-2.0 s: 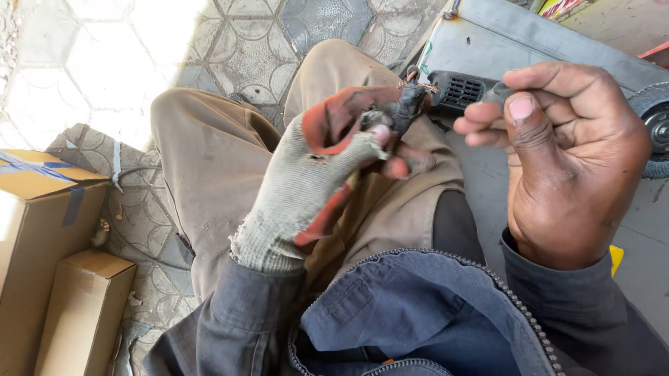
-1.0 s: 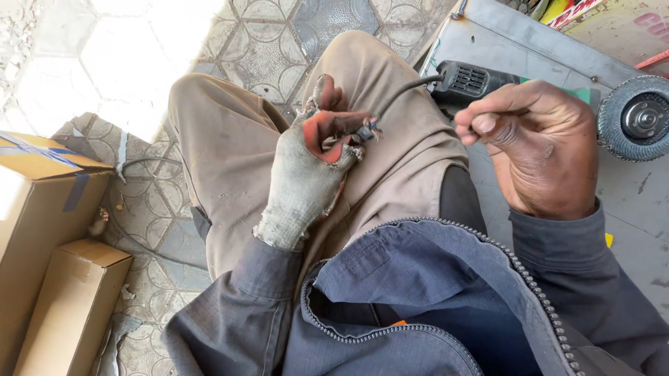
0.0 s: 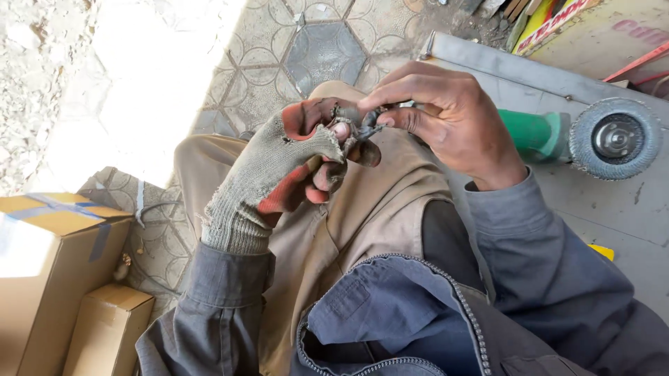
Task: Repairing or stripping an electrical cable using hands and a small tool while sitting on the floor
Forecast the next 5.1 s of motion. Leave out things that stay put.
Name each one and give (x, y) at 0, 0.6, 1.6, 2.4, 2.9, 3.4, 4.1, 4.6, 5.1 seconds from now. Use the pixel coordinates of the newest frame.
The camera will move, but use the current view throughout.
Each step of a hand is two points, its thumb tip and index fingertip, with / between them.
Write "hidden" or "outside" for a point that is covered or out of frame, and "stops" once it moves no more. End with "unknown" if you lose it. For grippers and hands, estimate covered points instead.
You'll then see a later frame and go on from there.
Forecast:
grey power cable with taped splice: (368, 123) (354, 112) (362, 85) (358, 222) (384, 202) (387, 173) (395, 191) (393, 196) (393, 202)
left hand: (341, 125)/(360, 118) (326, 139)/(329, 106) (291, 132)/(300, 114) (287, 278)/(298, 238) (332, 252)/(339, 248) (318, 216)/(315, 177) (357, 226)/(370, 185) (352, 232)/(364, 170) (354, 226)/(363, 172)
right hand: (379, 121)/(367, 105) (377, 91)/(364, 99) (387, 70)/(394, 57) (380, 216)/(370, 203) (404, 189)/(392, 173) (400, 194)/(395, 177) (434, 181)/(435, 140) (468, 142)/(468, 122) (428, 113)/(439, 98)

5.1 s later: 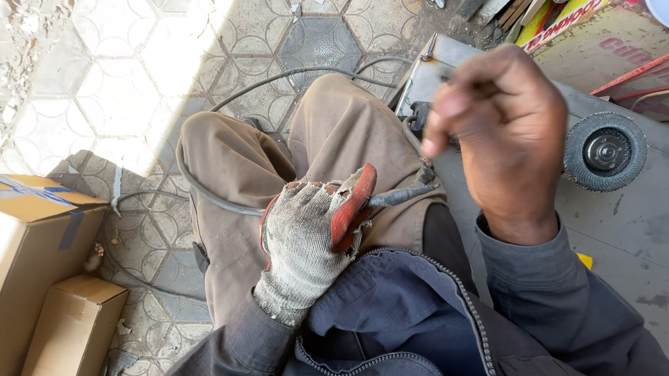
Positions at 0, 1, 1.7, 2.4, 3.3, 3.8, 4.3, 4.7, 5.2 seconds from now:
grey power cable with taped splice: (397, 196) (387, 161) (414, 156) (427, 154) (428, 157) stops
left hand: (355, 219)/(370, 164) (354, 197)/(335, 139) (375, 208)/(379, 160) (395, 192)/(392, 149) (392, 198)/(391, 151) (392, 197)/(391, 151) (389, 202)/(391, 156) (391, 197)/(399, 150) (396, 196)/(396, 154)
right hand: (449, 102)/(461, 87) (412, 158)/(407, 148) (413, 184)/(408, 168) (423, 185)/(411, 172) (428, 183)/(410, 167) (425, 184)/(411, 168) (435, 185)/(427, 173) (439, 183)/(430, 186) (437, 185)/(421, 174)

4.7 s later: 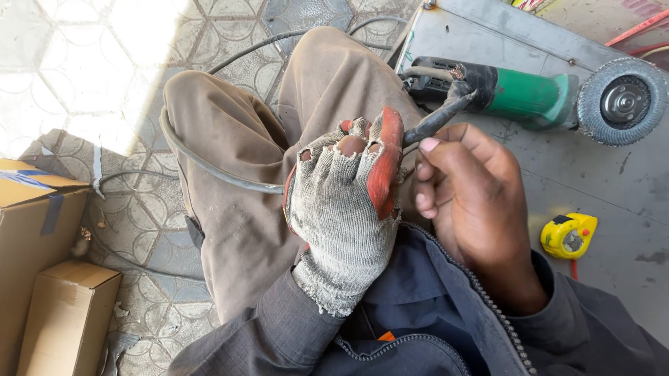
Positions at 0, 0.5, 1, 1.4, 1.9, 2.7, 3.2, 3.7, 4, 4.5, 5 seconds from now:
grey power cable with taped splice: (435, 120) (429, 122) (423, 120) (418, 122) (418, 118) (425, 121) (425, 121) (424, 117) (429, 119) (424, 113) (421, 106)
left hand: (386, 167)/(394, 110) (392, 166)/(390, 116) (381, 173)/(385, 119) (389, 157)/(389, 151) (382, 165)/(384, 148) (386, 172)/(386, 141) (389, 171)/(384, 153) (380, 174)/(380, 133) (388, 169)/(389, 127) (382, 166)/(388, 124) (378, 168)/(382, 121)
right hand: (439, 149)/(430, 153) (437, 151)/(419, 141) (426, 145)/(417, 149) (420, 149)/(404, 150) (417, 157)/(411, 142) (423, 154)/(422, 140) (425, 152)/(420, 140) (422, 148)/(417, 141) (423, 151)/(420, 155) (423, 156)/(418, 146) (412, 139)/(414, 138)

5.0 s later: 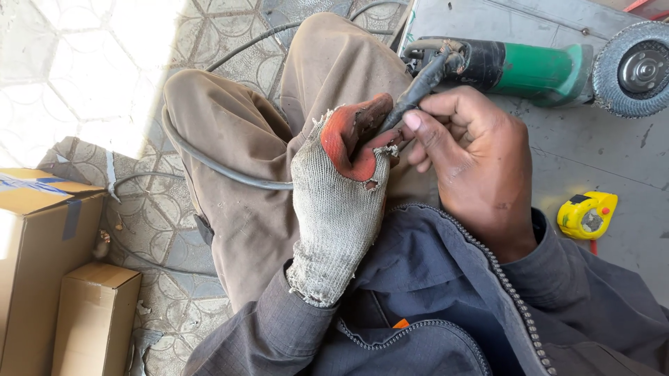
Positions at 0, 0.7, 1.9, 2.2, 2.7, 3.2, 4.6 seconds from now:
grey power cable with taped splice: (418, 88) (407, 105) (366, 83) (355, 65) (357, 63) (356, 68) (346, 53)
left hand: (376, 156)/(378, 106) (379, 154)/(373, 137) (331, 119)/(341, 90) (316, 89)/(340, 77) (330, 102)/(345, 87) (327, 98)/(343, 90) (341, 105)/(331, 85)
right hand: (411, 123)/(413, 122) (383, 130)/(374, 106) (514, 60)/(500, 48) (489, 66)/(459, 98) (501, 73)/outside (526, 8)/(513, 16) (357, 84)/(353, 78)

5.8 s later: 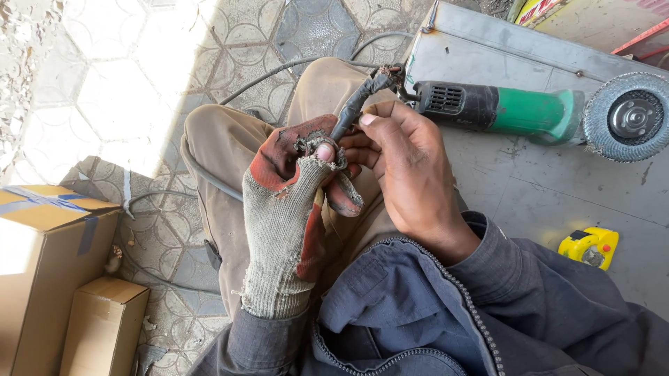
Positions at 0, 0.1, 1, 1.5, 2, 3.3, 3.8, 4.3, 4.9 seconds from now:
grey power cable with taped splice: (352, 108) (351, 105) (350, 113) (347, 118) (379, 148) (419, 178) (364, 177) (382, 152) (316, 103)
strip of black electrical tape: hidden hidden hidden hidden hidden hidden hidden (390, 163) (407, 175)
left hand: (331, 143)/(333, 125) (328, 143)/(332, 125) (322, 147)/(321, 114) (348, 170)/(316, 135) (360, 209)/(332, 175) (327, 203)/(354, 173) (366, 203)/(356, 155) (353, 194)/(351, 160) (295, 129)/(313, 135)
right hand: (369, 122)/(357, 123) (371, 124)/(357, 121) (356, 134)/(346, 126) (344, 134)/(332, 138) (369, 156)/(339, 139) (402, 174)/(429, 187) (375, 165)/(369, 161) (406, 194)/(399, 190) (427, 221)/(419, 185)

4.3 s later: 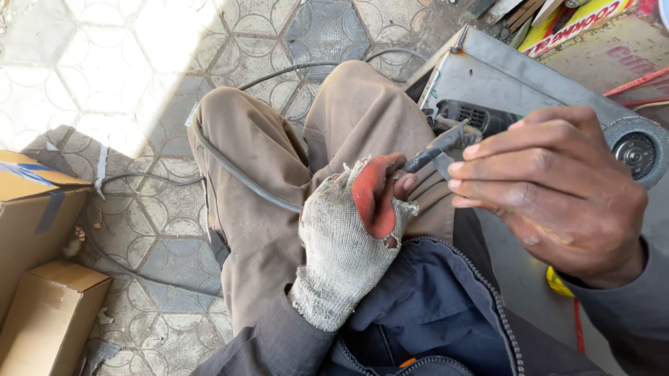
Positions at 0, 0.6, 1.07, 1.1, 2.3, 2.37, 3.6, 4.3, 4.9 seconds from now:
grey power cable with taped splice: (429, 155) (371, 97) (381, 101) stops
strip of black electrical tape: (443, 165) (446, 180) (481, 89) (481, 78) outside outside (517, 72) (505, 143) (498, 184)
left hand: (391, 193)/(396, 159) (350, 119)/(357, 129) (370, 130)/(372, 132) (371, 131)/(371, 132) (376, 141)/(367, 134) (378, 140)/(368, 135) (374, 135)/(371, 128) stops
right hand: (455, 197)/(451, 192) (461, 226)/(458, 191) (503, 86)/(492, 81) (499, 74)/(491, 70) outside outside (499, 85)/(504, 63) (488, 193)/(489, 188) (485, 188)/(511, 169)

